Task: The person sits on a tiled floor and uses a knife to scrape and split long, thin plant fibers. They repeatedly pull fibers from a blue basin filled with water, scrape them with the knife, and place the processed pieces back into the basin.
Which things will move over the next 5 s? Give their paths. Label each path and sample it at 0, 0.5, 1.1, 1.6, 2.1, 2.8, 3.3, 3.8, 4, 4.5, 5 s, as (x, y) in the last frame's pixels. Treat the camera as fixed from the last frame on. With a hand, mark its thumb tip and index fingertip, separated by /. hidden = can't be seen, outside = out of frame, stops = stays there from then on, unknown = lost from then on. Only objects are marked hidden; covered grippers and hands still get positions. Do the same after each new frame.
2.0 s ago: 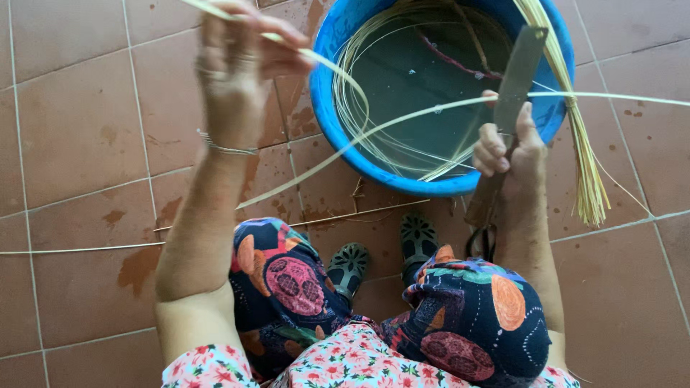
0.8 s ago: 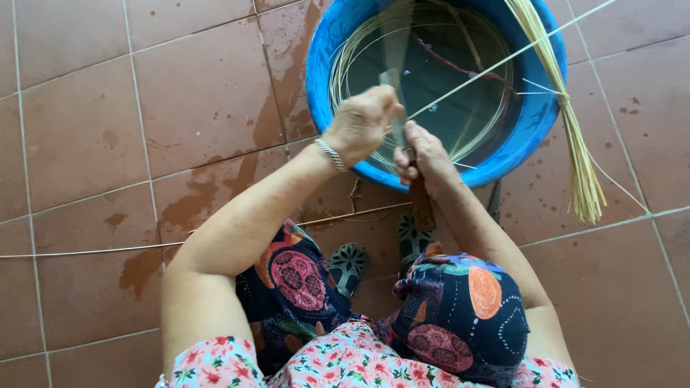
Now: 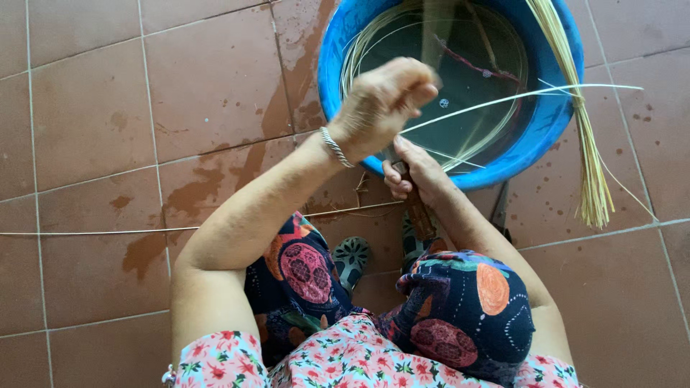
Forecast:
cleaver knife with wooden handle: (404, 178) (445, 137) (356, 279) (362, 256) (434, 180) (490, 135) (508, 111) (515, 112) (515, 113) (518, 119) (434, 136)
long pale fiber strip: (431, 121) (412, 125) (332, 258) (325, 244) (353, 197) (355, 147) (338, 124) (350, 120) (333, 111) (338, 112) (388, 119)
thin tapered fiber strip: hidden hidden hidden hidden (554, 160) (529, 123) (493, 98) (505, 93) (495, 92) (500, 97) (519, 90)
left hand: (430, 95)/(429, 76) (387, 129)/(385, 127) (315, 236)/(309, 209) (284, 233)/(285, 200) (343, 192)/(312, 178) (350, 147)/(325, 145) (329, 125)/(303, 120) (316, 113)/(284, 111) (319, 111)/(290, 113) (329, 112)/(307, 114) (367, 122)/(355, 135)
right hand: (402, 132)/(391, 154) (470, 122)/(420, 114) (401, 292)/(367, 267) (414, 266)/(374, 242) (474, 182)/(408, 180) (521, 129)/(463, 119) (534, 106)/(485, 95) (544, 98)/(503, 91) (541, 96)/(503, 91) (543, 102)/(510, 97) (453, 120)/(416, 115)

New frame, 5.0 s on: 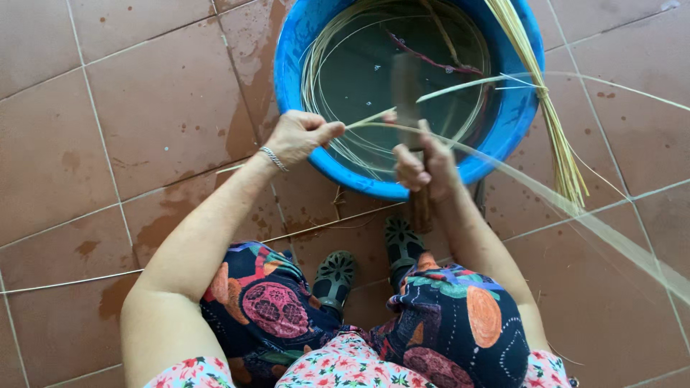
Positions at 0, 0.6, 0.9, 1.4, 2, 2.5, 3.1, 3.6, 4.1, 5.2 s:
cleaver knife with wooden handle: (411, 138) (392, 155) (388, 158) (372, 166) (356, 184) (339, 212) (332, 222) (370, 202) (419, 175) (511, 159)
long pale fiber strip: (361, 124) (425, 110) (435, 115) (445, 112) (426, 86) (342, 109) (340, 44) (247, 131) (321, 96) (223, 169)
thin tapered fiber strip: (496, 79) (505, 89) (505, 97) (509, 92) (432, 100) (450, 88) (502, 54) (390, 129) (375, 102) (375, 102)
left hand: (340, 129)/(330, 144) (347, 144)/(342, 152) (345, 145)/(337, 152) (350, 131)/(338, 110) (402, 107)/(402, 115) (396, 61)/(406, 67) (319, 67)/(322, 62) (155, 156)/(163, 154) (336, 108)/(334, 75) (231, 165)/(229, 163)
right hand: (429, 119)/(389, 117) (406, 132)/(369, 133) (399, 138)/(362, 140) (380, 144)/(351, 150) (350, 156)/(345, 179) (318, 187)/(312, 200) (335, 219)/(325, 219) (366, 195)/(349, 196) (425, 159)/(398, 155) (539, 141)/(505, 130)

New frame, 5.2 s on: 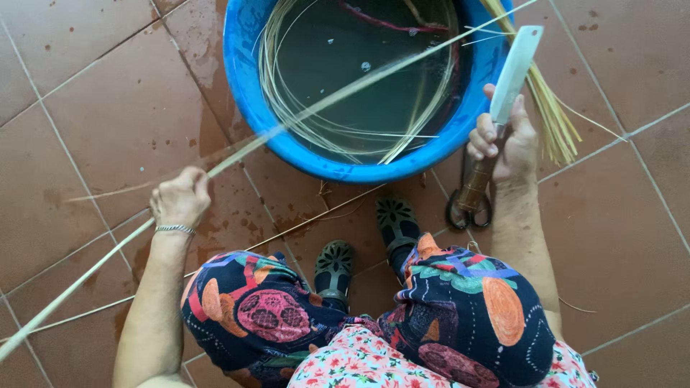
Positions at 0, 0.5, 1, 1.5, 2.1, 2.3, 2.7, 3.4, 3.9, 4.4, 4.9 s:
cleaver knife with wooden handle: (499, 121) (492, 126) (460, 135) (416, 139) (403, 139) (389, 158) (382, 163) stops
long pale fiber strip: (199, 181) (209, 173) (197, 209) (194, 225) (167, 218) (171, 244) (165, 229) (162, 214) stops
left hand: (207, 176)/(205, 174) (232, 168)/(235, 163) (163, 227)/(163, 222) (300, 179)/(296, 138) (343, 147)/(344, 144) (341, 148)/(344, 152) (347, 156)/(346, 153) (346, 158)/(347, 157) stops
right hand: (527, 97)/(489, 90) (515, 105)/(476, 100) (477, 110)/(446, 111) (426, 121)/(390, 120) (425, 125)/(375, 113) (405, 139)/(359, 132) (393, 149)/(352, 146) (401, 147)/(352, 149) (402, 149)/(353, 150) stops

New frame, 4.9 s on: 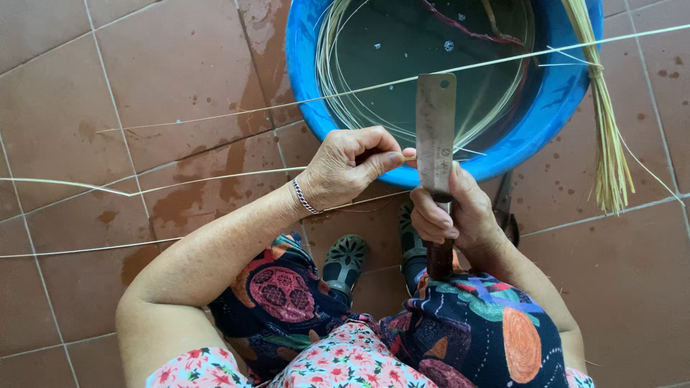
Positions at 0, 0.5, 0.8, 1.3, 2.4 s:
long pale fiber strip: (205, 179) (205, 180) (205, 178) (205, 180) (215, 192)

